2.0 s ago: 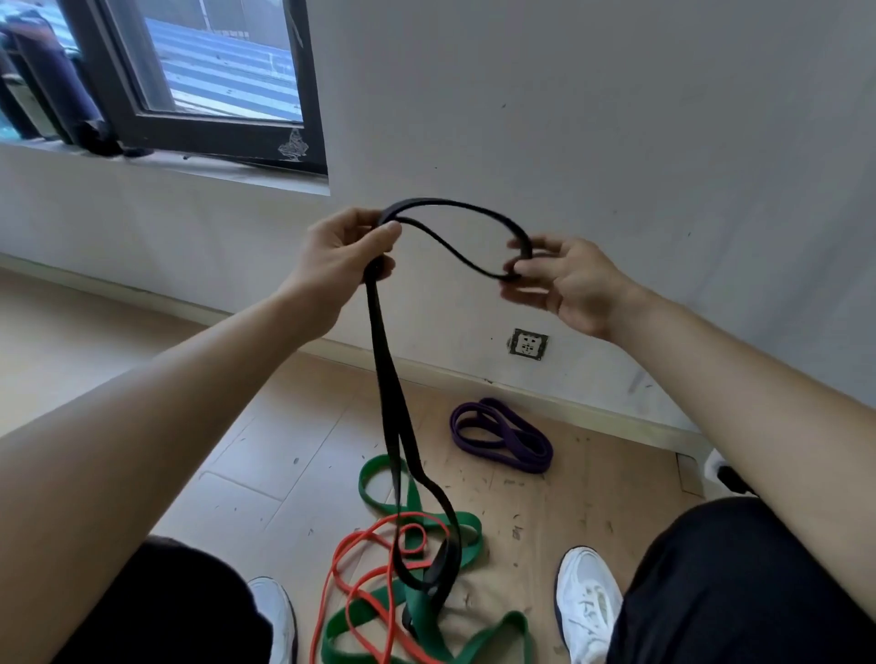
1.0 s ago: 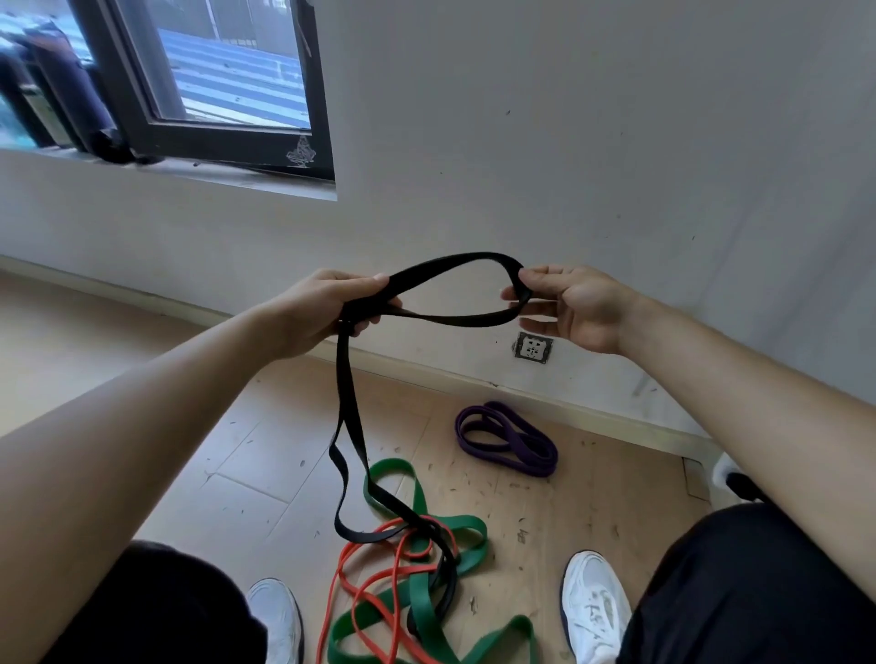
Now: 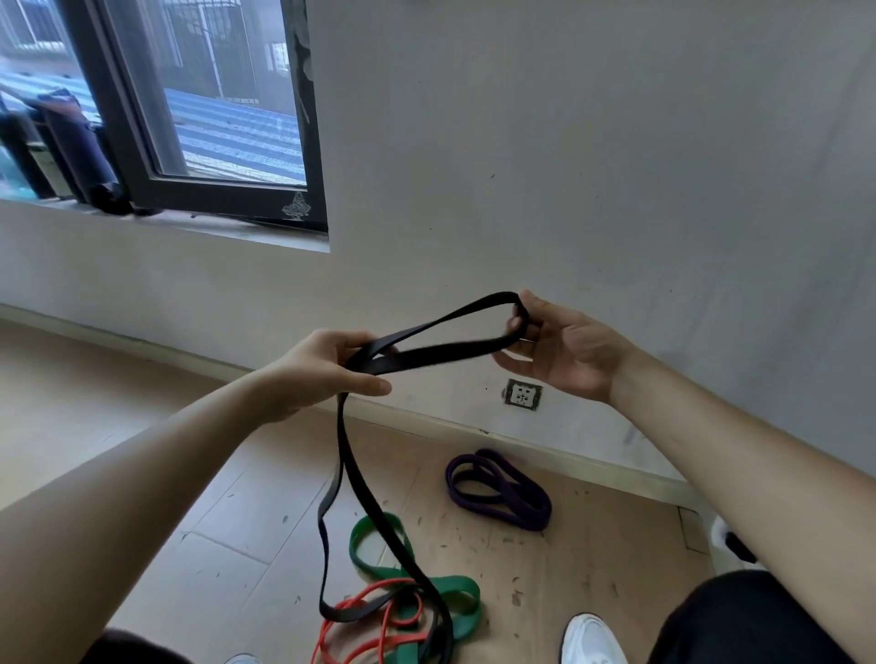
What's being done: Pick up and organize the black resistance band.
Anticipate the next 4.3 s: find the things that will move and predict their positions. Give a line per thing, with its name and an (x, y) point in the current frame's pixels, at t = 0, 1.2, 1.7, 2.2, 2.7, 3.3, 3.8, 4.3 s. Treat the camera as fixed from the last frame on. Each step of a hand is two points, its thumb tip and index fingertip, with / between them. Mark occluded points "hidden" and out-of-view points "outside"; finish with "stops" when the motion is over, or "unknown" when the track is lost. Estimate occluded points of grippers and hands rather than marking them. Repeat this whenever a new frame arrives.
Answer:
black resistance band: (342, 411) (402, 436) (385, 396) (413, 435) (425, 384) (393, 307) (403, 415) (439, 381)
left hand: (389, 393)/(396, 359) (425, 393)/(424, 390) (417, 319)/(410, 321) (451, 321)/(452, 311) (436, 398)/(438, 398) (407, 313)/(409, 306) (438, 357)/(443, 330) (446, 390)/(451, 375)
right hand: (517, 298)/(518, 314) (449, 350)/(443, 348) (527, 289)/(516, 291) (451, 342)/(440, 333) (510, 251)/(501, 255) (526, 322)/(526, 320) (467, 368)/(459, 362) (477, 313)/(469, 307)

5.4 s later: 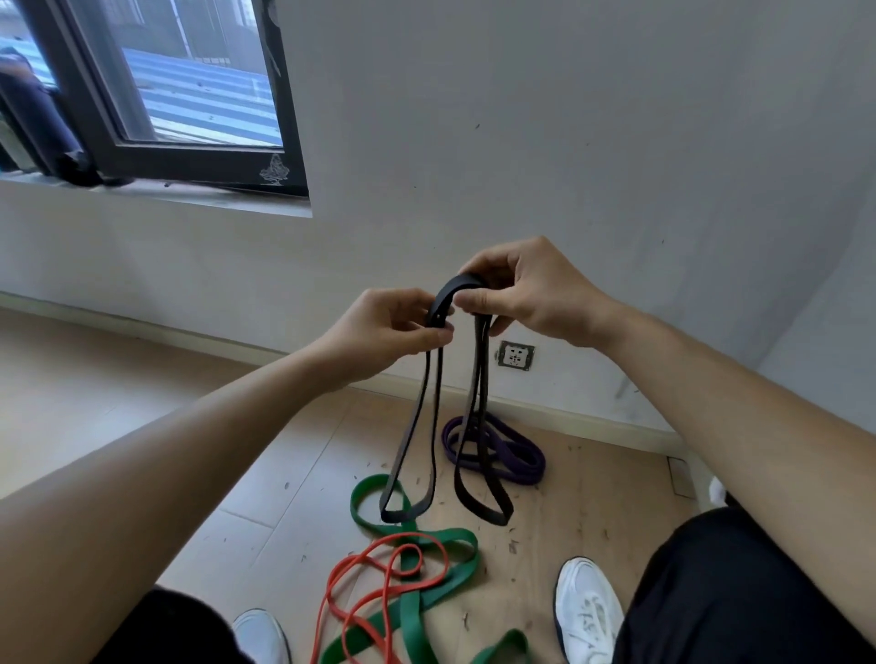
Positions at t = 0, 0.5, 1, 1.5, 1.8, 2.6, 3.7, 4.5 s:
black resistance band: (476, 383) (463, 364) (477, 348) (438, 334) (412, 316) (405, 380) (451, 378) (446, 363)
left hand: (446, 333)/(451, 313) (501, 341)/(503, 326) (491, 367)/(495, 360) (444, 349)/(448, 353) (422, 317)/(434, 320) (427, 325)/(440, 305) (447, 364)/(456, 333) (449, 336)/(456, 312)
right hand: (459, 297)/(457, 285) (483, 232)/(475, 221) (541, 191)/(532, 201) (587, 243)/(578, 250) (559, 316)/(551, 324) (469, 340)/(462, 299) (466, 315)/(461, 316) (469, 292)/(464, 295)

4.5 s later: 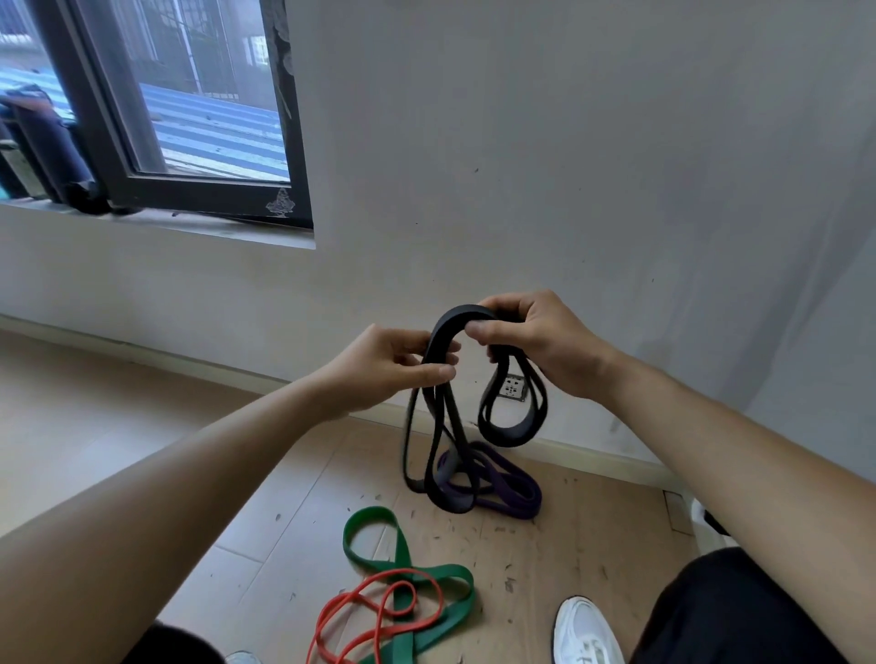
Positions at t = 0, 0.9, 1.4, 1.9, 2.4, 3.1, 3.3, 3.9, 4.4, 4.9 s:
black resistance band: (446, 397) (469, 428) (451, 381) (427, 414) (443, 447) (476, 525) (479, 531) (482, 520) (482, 525) (479, 529)
left hand: (450, 370)/(456, 347) (472, 367)/(459, 341) (479, 392)/(472, 369) (443, 430)/(444, 416) (432, 476)/(445, 429) (467, 534)/(474, 514) (471, 537)/(478, 519) (472, 519)/(473, 507) (473, 529)/(469, 497) (428, 547)/(425, 535)
right hand: (470, 329)/(465, 332) (479, 363)/(472, 351) (509, 316)/(496, 303) (495, 422)/(468, 328) (485, 461)/(483, 435) (493, 535)/(495, 516) (495, 544)/(500, 523) (498, 533)/(508, 515) (494, 545)/(510, 507) (494, 553)/(499, 522)

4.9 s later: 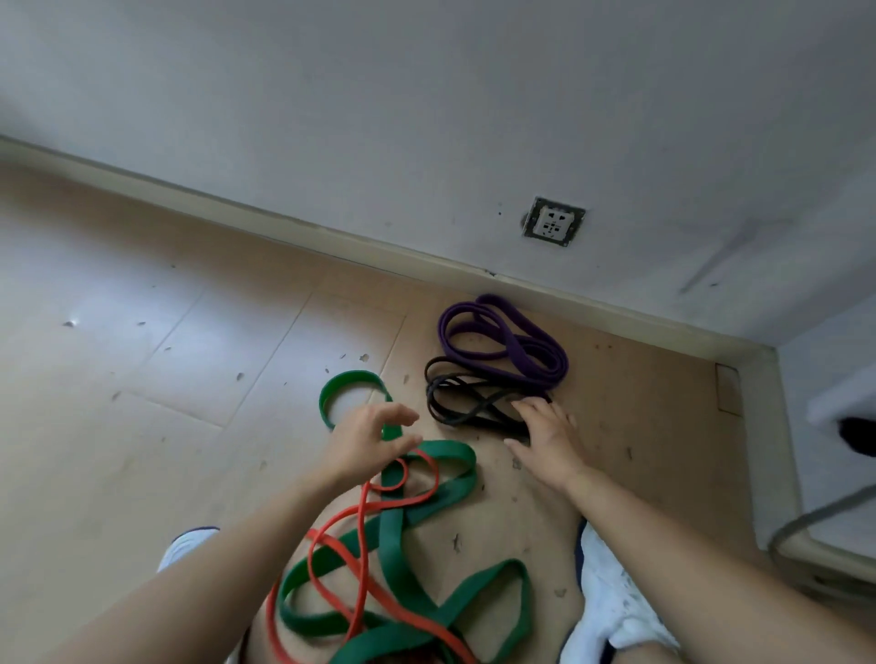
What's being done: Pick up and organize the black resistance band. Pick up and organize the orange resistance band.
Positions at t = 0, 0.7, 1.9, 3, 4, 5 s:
orange resistance band: (361, 555) (348, 585) hidden (634, 298) (513, 395) (547, 490)
green resistance band: (393, 541) (400, 579) outside stops
left hand: (422, 433)/(419, 416) (349, 546)/(357, 520) (84, 317)/(167, 327) (199, 33)/(226, 31) outside (364, 79)/(372, 219)
right hand: (505, 435)/(514, 398) (442, 514)/(443, 467) (174, 622)/(193, 470) (501, 137)/(474, 192) (397, 182)/(376, 172) (421, 218)/(383, 171)

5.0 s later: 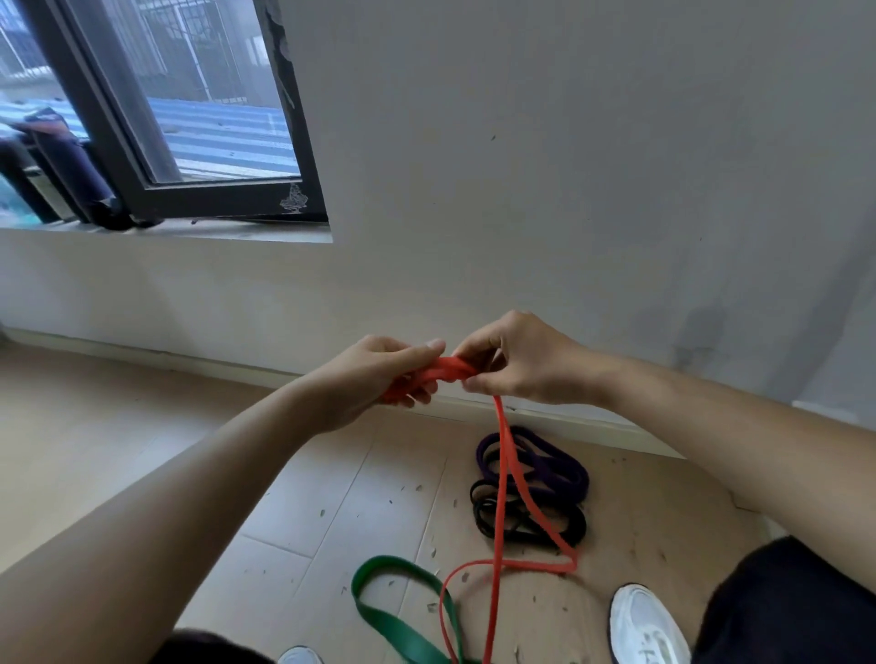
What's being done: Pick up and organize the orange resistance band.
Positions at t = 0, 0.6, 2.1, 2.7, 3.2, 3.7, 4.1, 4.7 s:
orange resistance band: (506, 452) (515, 408) (545, 385) (442, 508) (494, 453) (514, 447) (499, 440) (532, 429)
left hand: (443, 349)/(444, 385) (357, 263)/(384, 281) (349, 349)/(365, 370) (401, 352)/(407, 382) (358, 315)/(366, 344) (389, 365)/(415, 415) (451, 351)/(445, 383) (383, 358)/(375, 382)
right hand: (462, 383)/(446, 368) (496, 385)/(485, 390) (515, 341)/(511, 349) (447, 343)/(420, 387) (453, 386)/(445, 426) (470, 360)/(472, 397) (472, 363)/(477, 406) (492, 342)/(474, 360)

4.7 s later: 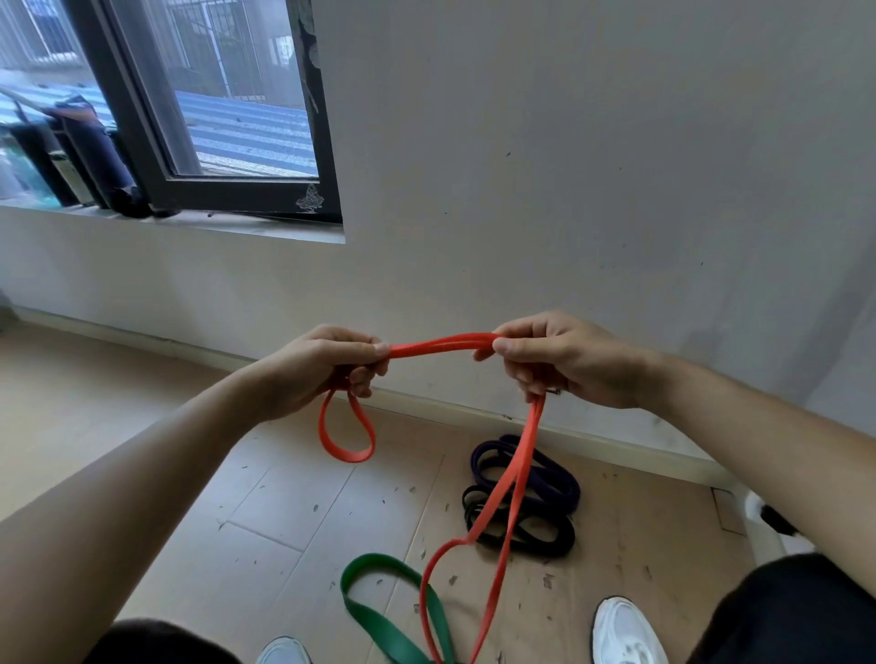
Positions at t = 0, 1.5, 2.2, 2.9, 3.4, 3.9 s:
orange resistance band: (530, 431) (504, 408) (504, 402) (472, 411) (504, 339) (490, 401)
left hand: (395, 354)/(385, 378) (414, 323)/(432, 327) (425, 353)/(443, 361) (427, 294)/(433, 316) (404, 303)/(427, 309) (440, 349)/(446, 366)
right hand: (497, 347)/(479, 363) (487, 344)/(487, 335) (484, 337)/(469, 325) (464, 386)/(451, 383) (486, 273)/(486, 260) (464, 363)/(457, 356)

